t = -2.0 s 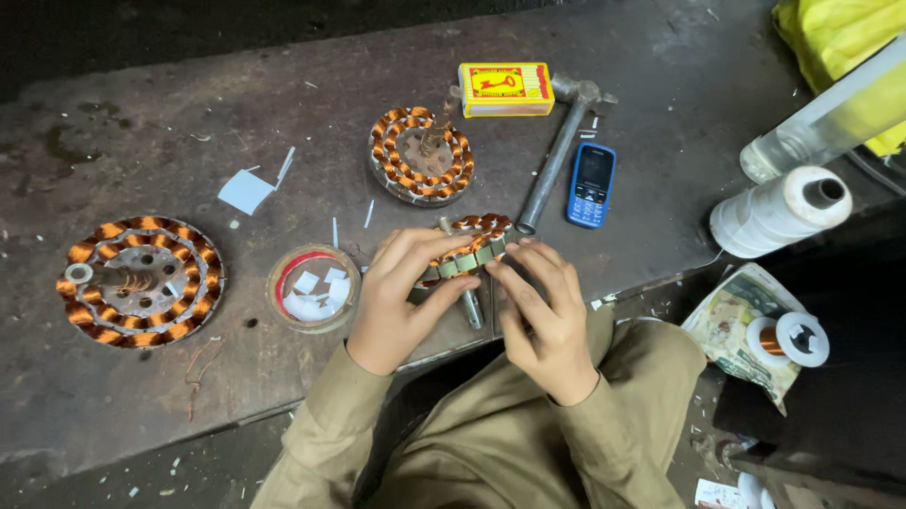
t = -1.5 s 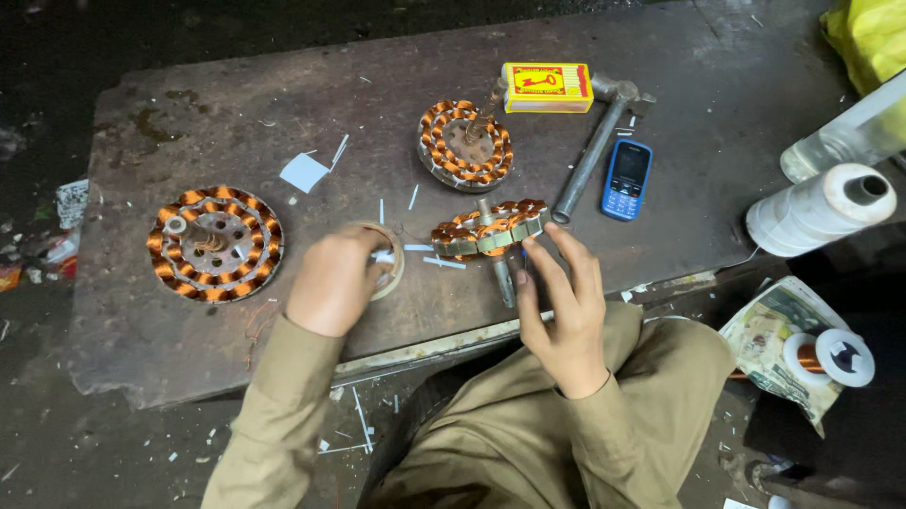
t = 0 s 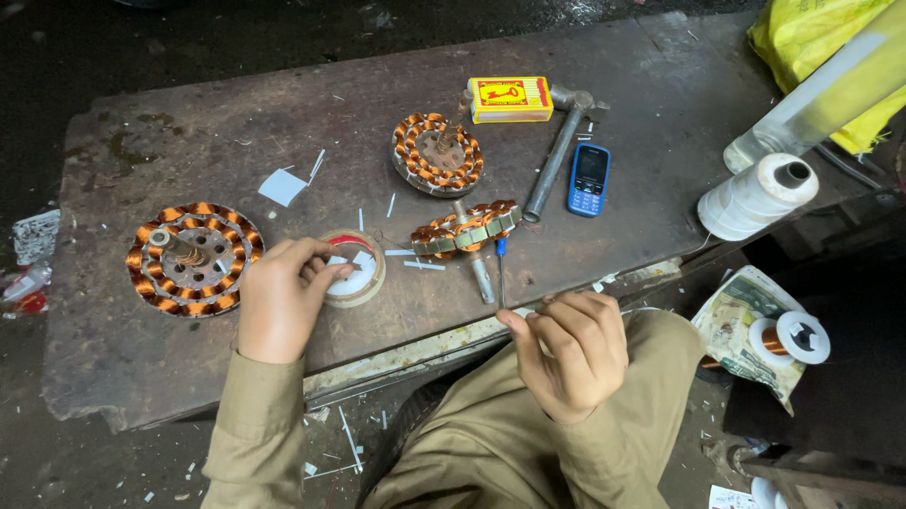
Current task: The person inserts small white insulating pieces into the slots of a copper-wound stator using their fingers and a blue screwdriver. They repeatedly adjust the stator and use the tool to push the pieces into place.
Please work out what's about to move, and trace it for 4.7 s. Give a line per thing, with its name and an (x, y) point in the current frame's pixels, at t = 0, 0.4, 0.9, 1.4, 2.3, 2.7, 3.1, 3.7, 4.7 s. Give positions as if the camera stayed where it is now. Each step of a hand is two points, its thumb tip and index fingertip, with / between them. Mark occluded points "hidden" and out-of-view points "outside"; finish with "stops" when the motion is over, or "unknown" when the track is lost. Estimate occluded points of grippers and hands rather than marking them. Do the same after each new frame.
small white insulating piece: (338, 262) (454, 310) (491, 294) (500, 241) (498, 246) (500, 248) (494, 244) stops
left hand: (347, 268)/(331, 253) (434, 307)/(455, 299) (476, 295)/(481, 280) (478, 254)/(476, 218) (482, 247)/(481, 215) stops
right hand: (499, 307)/(536, 320) (478, 328)/(485, 300) (494, 306)/(496, 291) (517, 255)/(511, 240) (514, 257)/(512, 252) (509, 249)/(521, 254) (496, 252)/(508, 266) (499, 256)/(500, 255) (513, 269)/(493, 245)

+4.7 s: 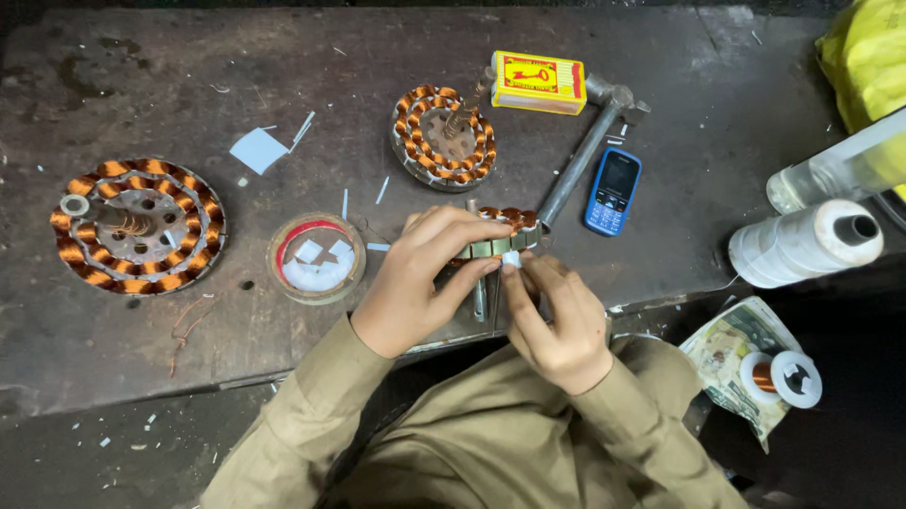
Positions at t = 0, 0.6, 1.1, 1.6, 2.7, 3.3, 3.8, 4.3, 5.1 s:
small white insulating piece: (511, 259) (521, 261) (518, 260) (512, 257) (511, 264) (515, 263) (521, 263) (510, 262) (557, 265)
right hand: (526, 293)/(509, 265) (529, 265)/(543, 273) (525, 276)/(528, 268) (512, 297)/(513, 269) (511, 276)/(507, 268) (537, 280)/(526, 263) (537, 275)/(538, 270) (517, 276)/(516, 274) (568, 282)/(576, 268)

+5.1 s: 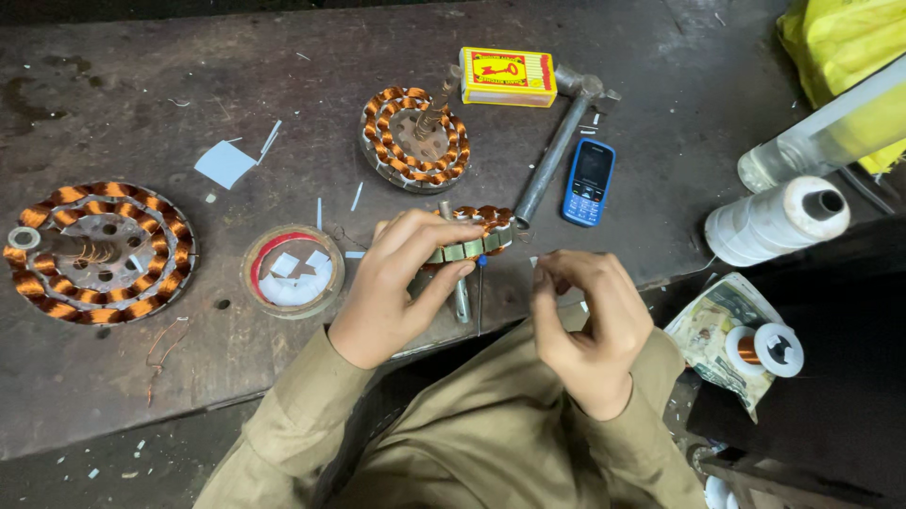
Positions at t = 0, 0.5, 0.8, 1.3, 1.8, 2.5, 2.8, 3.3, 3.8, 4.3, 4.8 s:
small white insulating piece: (534, 262) (504, 257) (497, 259) (502, 259) (490, 258) (492, 261) (489, 261) (487, 257) (490, 261) (496, 264) (489, 262)
left hand: (468, 268)/(473, 229) (467, 271)/(472, 232) (468, 270)/(473, 231) (469, 267)/(473, 229) (470, 265)/(477, 227) (471, 266)/(475, 229) (473, 265)/(476, 229) (469, 264)/(478, 230) (473, 273)/(483, 238) (479, 275)/(488, 240) (471, 273)/(480, 238)
right hand: (545, 278)/(553, 264) (525, 277)/(519, 259) (521, 278)/(514, 263) (519, 269)/(518, 262) (513, 280)/(502, 265) (500, 273)/(502, 271) (493, 270)/(496, 275) (495, 271)/(489, 271) (489, 269)/(490, 280) (510, 288)/(499, 268) (489, 264)/(491, 277)

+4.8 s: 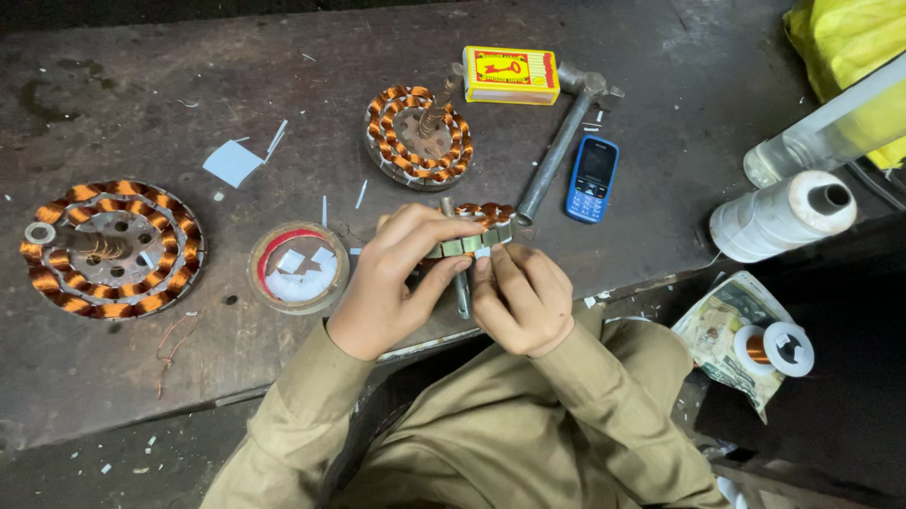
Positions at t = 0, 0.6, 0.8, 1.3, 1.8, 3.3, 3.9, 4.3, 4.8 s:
copper-wound stator with green rim and steel shaft: (457, 235) (455, 237) (457, 237) (463, 235) (454, 232) (423, 258) (452, 238) stops
blue-handled screwdriver: (479, 279) (479, 279) (479, 279) (479, 279) (479, 279) (506, 259) (593, 286) (586, 258) (543, 256)
left hand: (464, 262)/(473, 227) (467, 264)/(475, 231) (465, 264)/(476, 228) (472, 268)/(479, 227) (477, 278)/(482, 248) (368, 289)/(388, 258) (464, 271)/(453, 224) stops
right hand: (484, 255)/(485, 267) (494, 283)/(483, 261) (489, 262)/(493, 277) (521, 291)/(507, 268) (542, 298)/(587, 315) (489, 247)/(518, 220) (640, 264)/(663, 220) (643, 266)/(677, 232) (590, 252)/(602, 215)

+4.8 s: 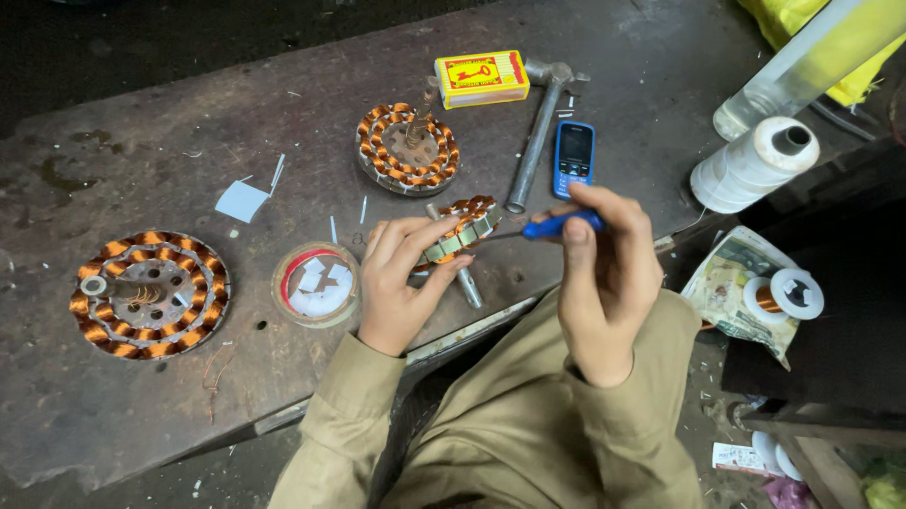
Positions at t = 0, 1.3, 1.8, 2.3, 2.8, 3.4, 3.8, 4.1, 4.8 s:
blue-handled screwdriver: (532, 230) (534, 276) (524, 283) (510, 281) (523, 273) (524, 274) (478, 242) (454, 227) (525, 289)
right hand: (574, 220)/(578, 186) (568, 296)/(579, 290) (567, 298)/(586, 287) (541, 295)/(555, 290) (531, 282)/(576, 289) (532, 281)/(580, 277) (479, 237)/(486, 222) (459, 221)/(467, 204) (531, 291)/(576, 304)

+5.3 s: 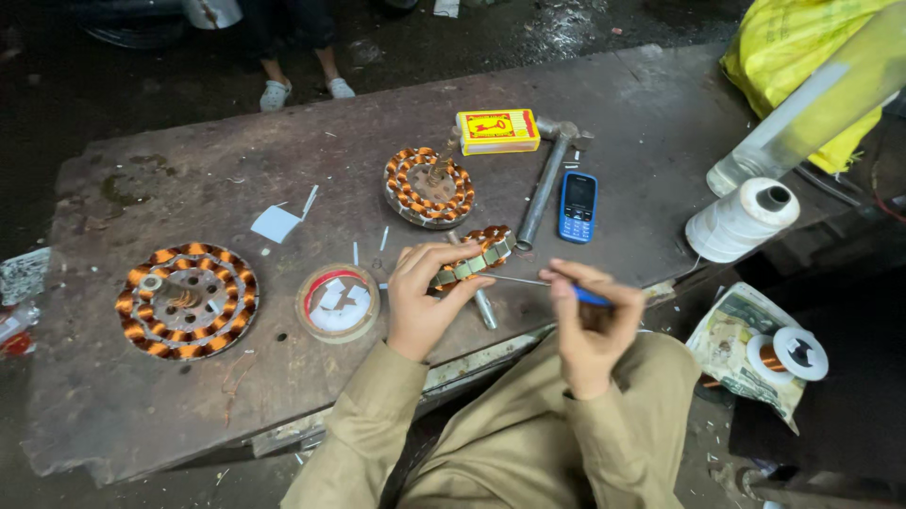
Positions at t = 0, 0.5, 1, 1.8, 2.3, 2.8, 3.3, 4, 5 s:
blue-handled screwdriver: (551, 286) (526, 284) (504, 283) (500, 295) stops
small white insulating piece: hidden hidden hidden (442, 326) (469, 302) (495, 279) (494, 269) stops
left hand: (489, 283)/(471, 252) (479, 292)/(464, 256) (349, 297)/(346, 285) (428, 329)/(432, 302) (456, 313)/(440, 280) (479, 286)/(473, 254) (481, 278)/(479, 242) stops
right hand: (561, 286)/(593, 285) (523, 281)/(518, 267) (510, 290)/(507, 272) (457, 351)/(460, 336) (517, 307)/(510, 291) (513, 296)/(502, 280) (498, 282)/(507, 285) (503, 291)/(493, 272) (499, 291)/(494, 273)

